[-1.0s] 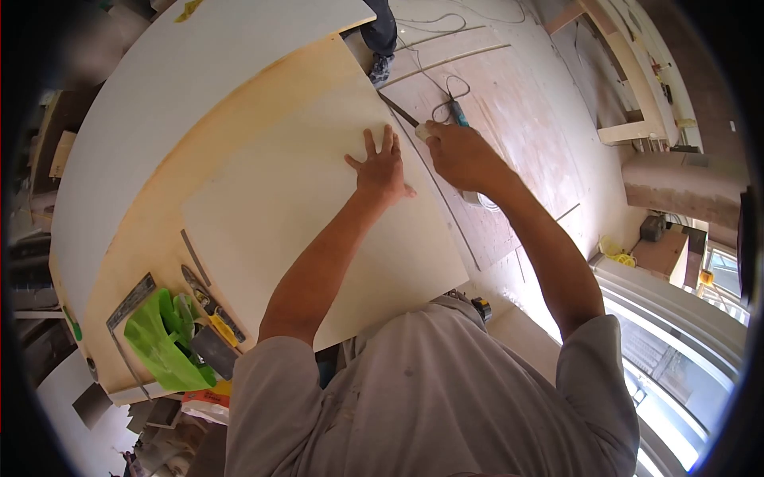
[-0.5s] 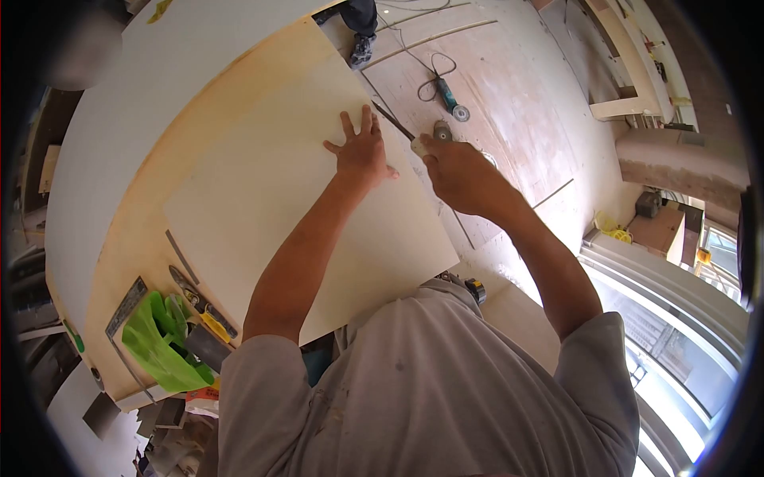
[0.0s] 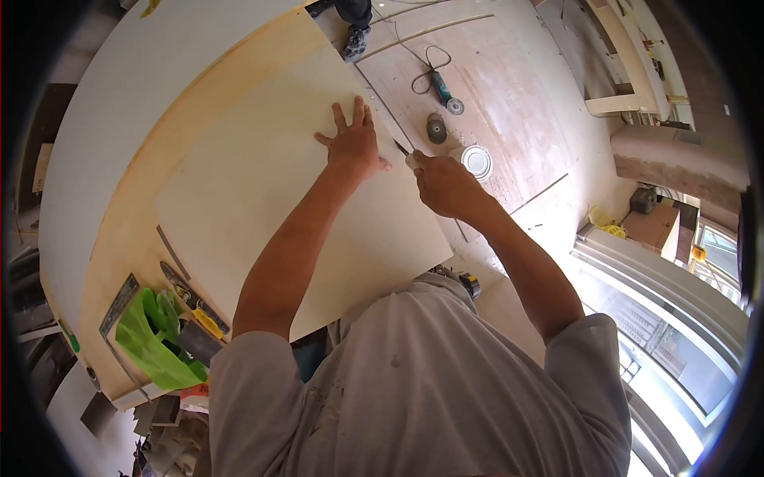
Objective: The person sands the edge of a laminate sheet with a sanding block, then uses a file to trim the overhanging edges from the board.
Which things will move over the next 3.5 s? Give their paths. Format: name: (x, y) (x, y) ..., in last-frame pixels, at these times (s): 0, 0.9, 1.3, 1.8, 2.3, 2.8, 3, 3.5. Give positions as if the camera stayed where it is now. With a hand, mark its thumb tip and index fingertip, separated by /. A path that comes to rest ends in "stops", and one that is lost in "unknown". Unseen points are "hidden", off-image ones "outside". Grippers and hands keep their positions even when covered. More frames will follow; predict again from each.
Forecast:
metal file with pale handle: (403, 151) (444, 200) (440, 211) (453, 211) (468, 217) (464, 238) (453, 234) (457, 247)
right hand: (422, 177)/(419, 158) (472, 245)/(471, 220) (458, 242)/(458, 218) (468, 246)/(470, 224) (483, 253)/(482, 238) (487, 281)/(487, 255) (467, 265)/(466, 241) (471, 278)/(471, 255)

